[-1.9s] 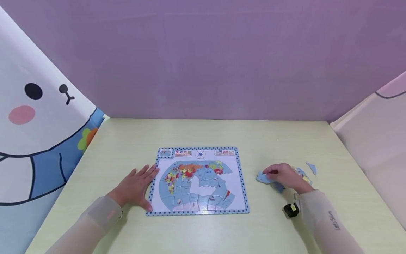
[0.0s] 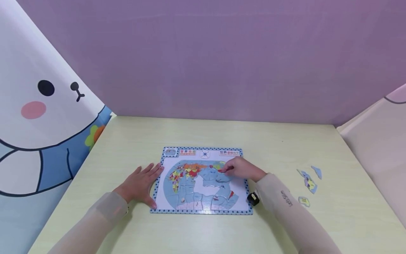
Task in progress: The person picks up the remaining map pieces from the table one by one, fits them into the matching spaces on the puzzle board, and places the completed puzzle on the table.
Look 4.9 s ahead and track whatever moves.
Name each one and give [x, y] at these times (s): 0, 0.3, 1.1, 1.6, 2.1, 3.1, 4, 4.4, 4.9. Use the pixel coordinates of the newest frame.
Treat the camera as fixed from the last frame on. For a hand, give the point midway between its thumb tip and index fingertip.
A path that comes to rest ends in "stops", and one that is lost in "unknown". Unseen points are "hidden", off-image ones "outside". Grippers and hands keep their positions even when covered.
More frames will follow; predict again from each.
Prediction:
wide blue ocean puzzle piece: [223, 178] [217, 179] [209, 185] [207, 187] [209, 189] stops
right hand: [222, 174] [217, 176] [206, 182] [204, 184] [205, 186] [208, 187] [207, 188] [209, 187] [221, 184]

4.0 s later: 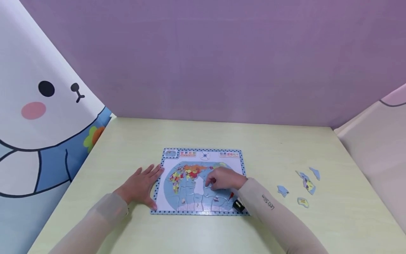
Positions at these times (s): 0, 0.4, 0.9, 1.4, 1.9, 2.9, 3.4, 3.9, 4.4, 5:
right hand: [207, 189] [209, 188] [221, 185] [236, 186] [246, 185] [277, 188] [292, 187] [303, 193] [304, 200] [302, 203]

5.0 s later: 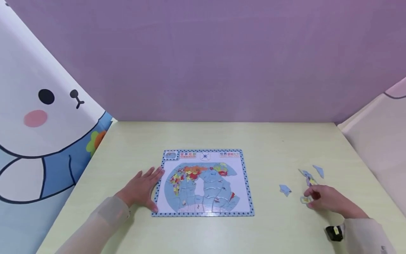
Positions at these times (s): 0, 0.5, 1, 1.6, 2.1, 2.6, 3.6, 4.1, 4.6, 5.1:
yellow Australia puzzle piece: [306, 200] [305, 198] [301, 199] [293, 196] [289, 193] [287, 192] [278, 187] [272, 185] [261, 183] [259, 185]
right hand: [306, 202] [305, 201] [303, 199] [296, 194] [292, 192] [290, 191] [280, 186] [274, 184] [262, 182] [259, 184]

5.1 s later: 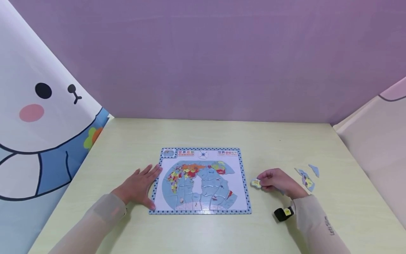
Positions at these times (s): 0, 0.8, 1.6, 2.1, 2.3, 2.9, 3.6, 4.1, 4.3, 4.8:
yellow Australia puzzle piece: [256, 184] [245, 184] [236, 184] [229, 183] [226, 184] [220, 185] [211, 185] [204, 185] [200, 186] [198, 186]
right hand: [257, 183] [246, 183] [236, 183] [229, 182] [227, 182] [220, 183] [211, 183] [203, 183] [200, 183] [197, 184]

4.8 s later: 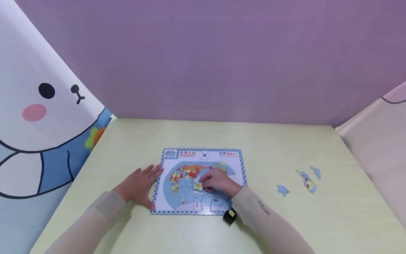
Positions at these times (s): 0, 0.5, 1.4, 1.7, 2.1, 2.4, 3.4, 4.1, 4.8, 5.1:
right hand: [198, 185] [198, 186] [197, 188] [198, 189] [198, 189] [197, 189] [196, 189] [198, 175] [209, 182] [215, 182]

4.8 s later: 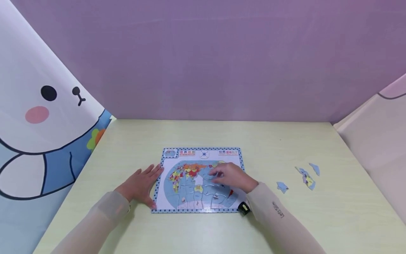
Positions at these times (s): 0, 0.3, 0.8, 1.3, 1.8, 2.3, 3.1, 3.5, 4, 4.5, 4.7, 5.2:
right hand: [209, 180] [215, 180] [223, 183] [236, 181] [250, 180] [264, 182] [279, 187] [284, 188] stops

